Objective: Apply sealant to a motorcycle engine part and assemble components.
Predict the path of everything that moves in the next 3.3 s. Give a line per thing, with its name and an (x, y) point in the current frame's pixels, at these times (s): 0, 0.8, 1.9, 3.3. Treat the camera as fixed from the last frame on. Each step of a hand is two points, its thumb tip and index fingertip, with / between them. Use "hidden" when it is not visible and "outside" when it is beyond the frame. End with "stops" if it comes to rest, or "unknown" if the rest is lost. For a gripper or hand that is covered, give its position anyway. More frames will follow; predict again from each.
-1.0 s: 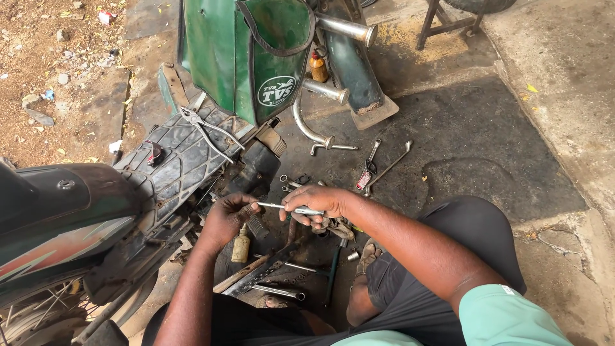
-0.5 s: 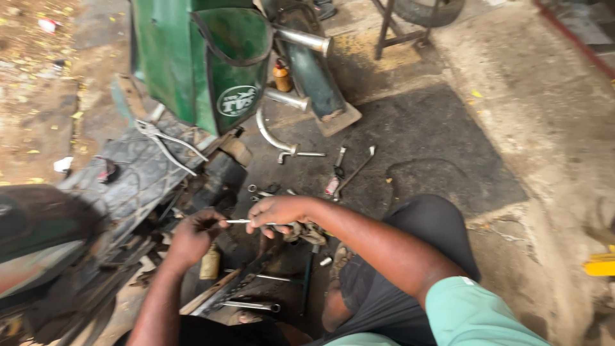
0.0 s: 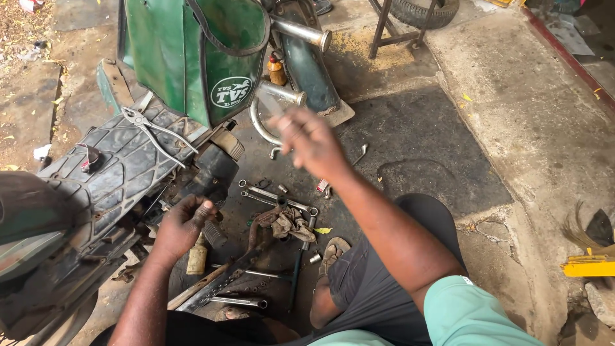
silver sealant tube with long nozzle: (283, 117) (316, 102) (441, 67) hidden
left hand: (208, 204)/(210, 207) (224, 219)/(216, 209) (228, 225)/(219, 212) (223, 222)/(214, 209)
right hand: (282, 121)/(273, 129) (316, 98)/(305, 104) (450, 58)/(440, 52) (366, 98)/(361, 94)

